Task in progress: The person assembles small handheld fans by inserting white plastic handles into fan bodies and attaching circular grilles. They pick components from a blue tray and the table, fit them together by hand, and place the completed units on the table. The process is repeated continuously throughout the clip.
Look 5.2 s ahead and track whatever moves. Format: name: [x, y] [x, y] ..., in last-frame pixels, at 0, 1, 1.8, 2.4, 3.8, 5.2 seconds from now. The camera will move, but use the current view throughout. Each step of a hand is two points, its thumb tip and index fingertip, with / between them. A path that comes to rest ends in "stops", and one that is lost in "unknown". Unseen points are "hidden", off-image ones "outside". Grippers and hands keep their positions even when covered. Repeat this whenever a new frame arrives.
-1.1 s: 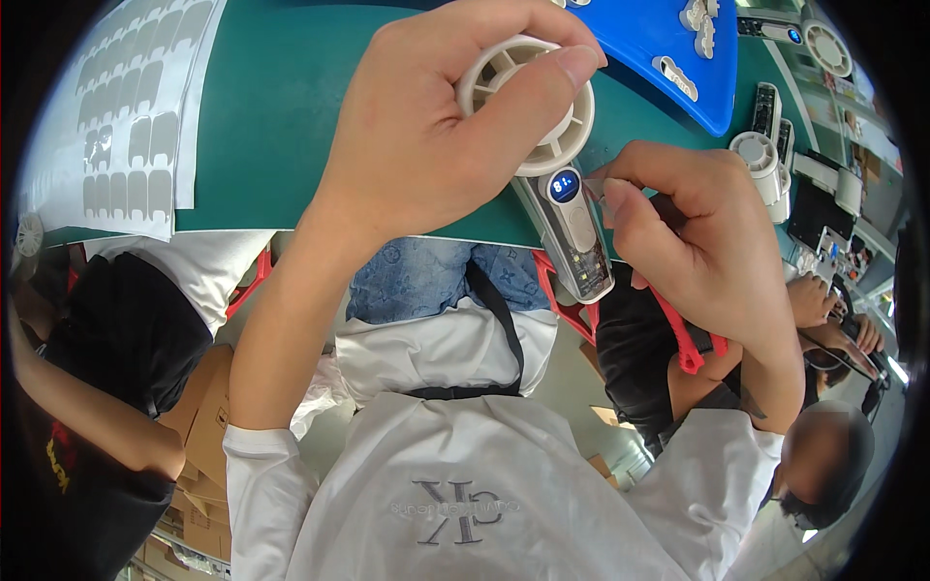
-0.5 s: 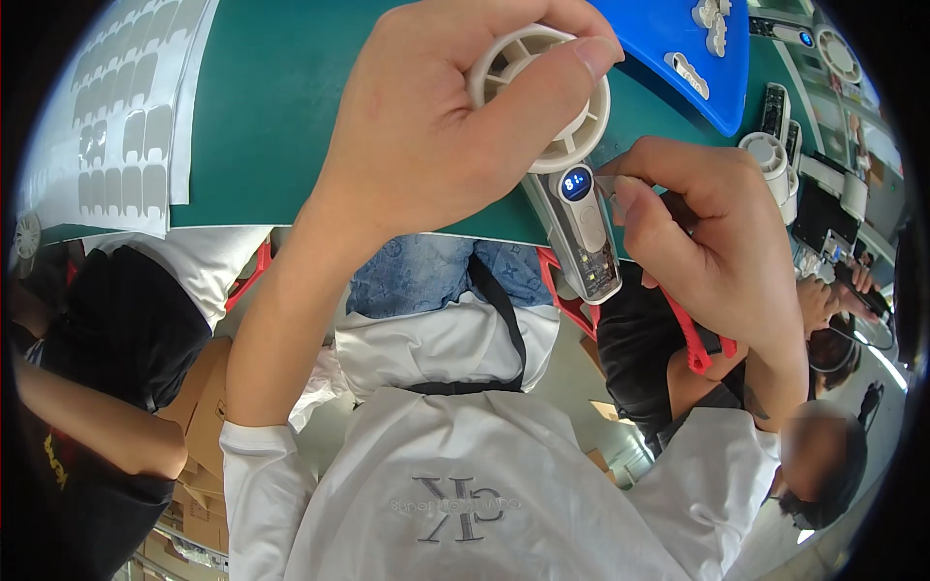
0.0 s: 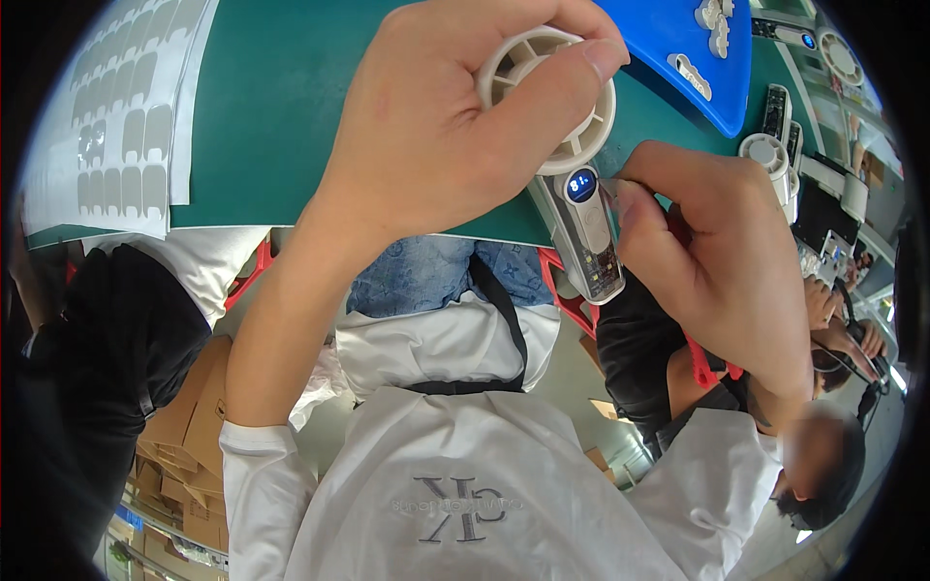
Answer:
white handheld fan: [568, 160] [562, 168] [554, 162] [557, 166] [558, 169] [546, 162]
red utility knife: [695, 346] [676, 237] [724, 245] [682, 270] hidden [741, 220]
left hand: [591, 61]/[603, 57] [578, 55]/[595, 67] [571, 71]/[577, 68] [575, 65]/[580, 65] [574, 78]/[582, 65] [552, 70]/[563, 64]
right hand: [634, 197]/[640, 206] [608, 183]/[620, 198] [710, 126]/[684, 178] [613, 174]/[610, 182] [578, 207]/[610, 197] [638, 176]/[680, 132]

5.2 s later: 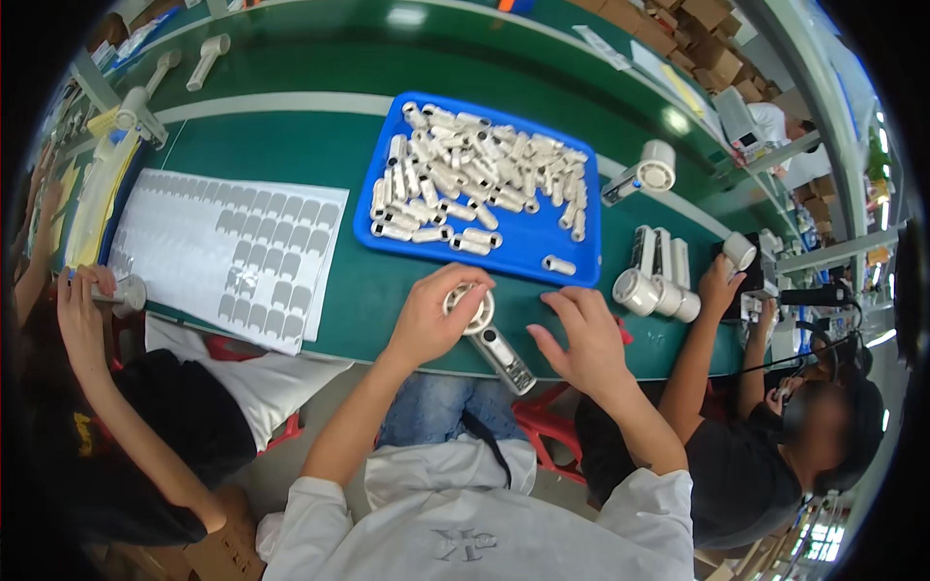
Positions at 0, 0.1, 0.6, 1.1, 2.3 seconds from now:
right hand: [535, 329]/[549, 298] [516, 341]/[526, 306] [500, 353]/[501, 345] [499, 348]/[505, 337] [500, 331]/[501, 326]

